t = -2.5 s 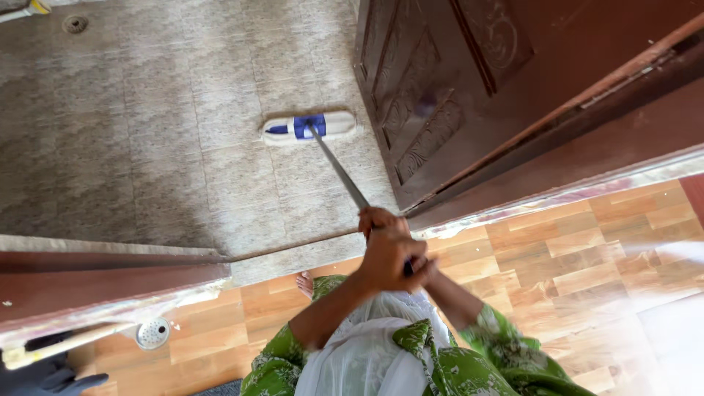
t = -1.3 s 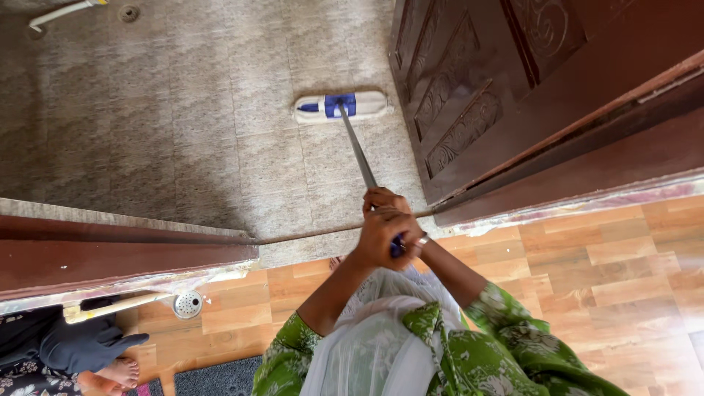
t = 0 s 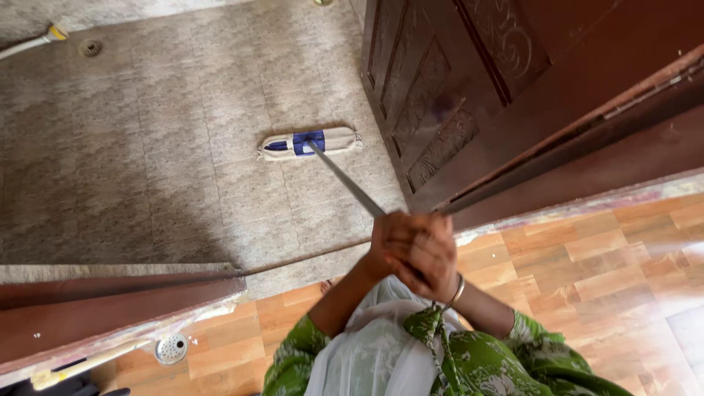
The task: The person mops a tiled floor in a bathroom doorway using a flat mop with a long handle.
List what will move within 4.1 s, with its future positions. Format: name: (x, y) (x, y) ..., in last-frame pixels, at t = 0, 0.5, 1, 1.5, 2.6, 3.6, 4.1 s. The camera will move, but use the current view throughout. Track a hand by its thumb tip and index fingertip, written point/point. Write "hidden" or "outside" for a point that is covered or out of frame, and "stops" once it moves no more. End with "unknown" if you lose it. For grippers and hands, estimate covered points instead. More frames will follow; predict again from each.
long-handled blue and white flat mop: (310, 144) (299, 110) (286, 124) (293, 144) (292, 156) (296, 153) (297, 137)
left hand: (432, 247)/(427, 235) (385, 210)/(381, 194) (397, 206)/(393, 198) (393, 238)/(391, 229) (399, 240)/(385, 244) (390, 218)/(372, 229) (363, 225)/(357, 230)
right hand: (389, 261)/(391, 238) (371, 214)/(365, 212) (349, 244)/(351, 223) (366, 273)/(364, 270) (351, 289)/(354, 286) (338, 285)/(334, 278) (321, 268)/(327, 264)

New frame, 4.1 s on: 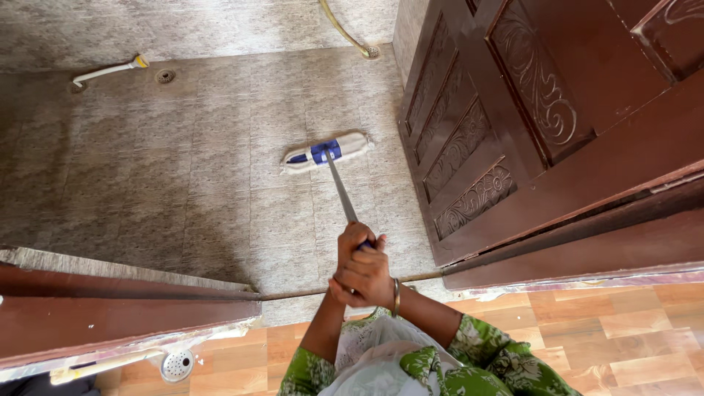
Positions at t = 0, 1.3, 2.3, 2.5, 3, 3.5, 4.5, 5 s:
long-handled blue and white flat mop: (328, 154) (323, 137) (323, 162) (323, 150) (322, 190) (319, 196) (270, 120) (261, 129)
left hand: (379, 246)/(372, 251) (362, 234)/(358, 243) (391, 250)/(376, 260) (371, 247)/(366, 245) (418, 255)/(398, 267) (423, 264)/(404, 273) (361, 228)/(359, 218) (337, 219)/(335, 228)
right hand: (333, 281)/(340, 279) (329, 268)/(336, 266) (347, 305)/(355, 305) (330, 288)/(337, 285) (381, 308)/(382, 304) (393, 303)/(392, 299) (329, 228)/(337, 231) (301, 254)/(310, 253)

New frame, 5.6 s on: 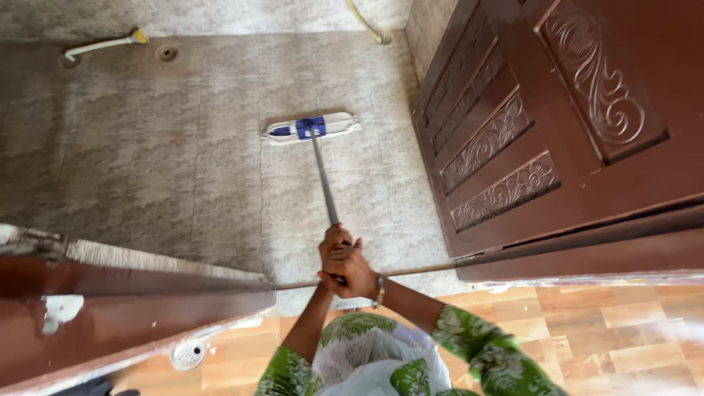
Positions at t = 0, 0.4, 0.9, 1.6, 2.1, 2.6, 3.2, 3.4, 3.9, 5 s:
long-handled blue and white flat mop: (312, 130) (371, 184) (366, 154) (363, 171) (365, 164) (368, 208) (356, 179) (350, 163) (346, 171) (329, 177)
left hand: (364, 236)/(353, 244) (431, 293)/(408, 302) (400, 265)/(387, 274) (424, 273)/(411, 279) (431, 246)/(413, 253) (476, 313)/(462, 303) (408, 278)/(391, 287) (385, 268)/(369, 276) (387, 265)/(374, 268) (389, 282)/(370, 291)
right hand: (324, 278)/(336, 279) (391, 348)/(410, 356) (361, 308)/(379, 310) (399, 314)/(412, 319) (400, 269)/(415, 279) (459, 346)/(464, 347) (370, 320)/(383, 323) (345, 307)/(362, 311) (342, 300)/(359, 307) (341, 325)/(356, 330)

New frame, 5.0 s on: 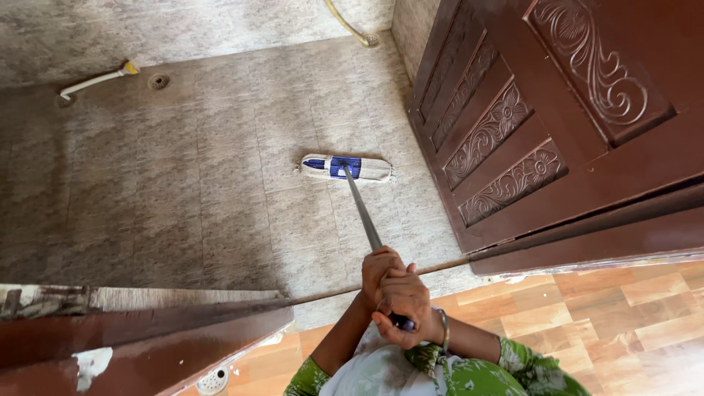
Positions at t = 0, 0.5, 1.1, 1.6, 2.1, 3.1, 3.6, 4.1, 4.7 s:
long-handled blue and white flat mop: (347, 169) (340, 127) (342, 145) (351, 147) (372, 189) (359, 178) (348, 126) (354, 177) (340, 146)
left hand: (416, 266)/(397, 276) (397, 227)/(388, 230) (410, 248)/(397, 253) (398, 230)/(392, 232) (467, 288)/(445, 297) (439, 290)/(446, 275) (405, 216)/(403, 217) (448, 278)/(444, 267) (416, 236)/(415, 220)
right hand: (375, 309)/(390, 313) (364, 251)/(380, 257) (377, 271)/(390, 278) (358, 260)/(379, 264) (445, 359)/(462, 353) (410, 293)/(418, 278) (386, 242)/(404, 208) (421, 292)/(426, 286) (385, 249)/(390, 233)

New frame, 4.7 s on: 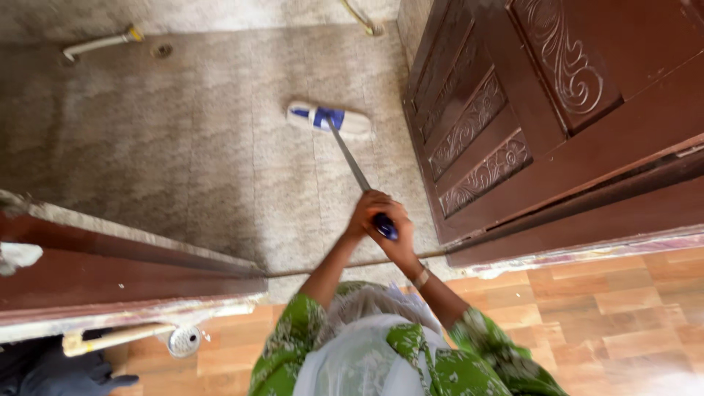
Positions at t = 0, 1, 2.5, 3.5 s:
long-handled blue and white flat mop: (329, 121) (345, 168) (332, 157) (345, 144)
left hand: (396, 218)/(397, 203) (406, 281)/(388, 262) (391, 272)/(374, 275) (383, 296)/(377, 278)
right hand: (364, 228)/(370, 212) (351, 228)/(354, 223) (342, 244)/(342, 240) (352, 245)/(359, 240)

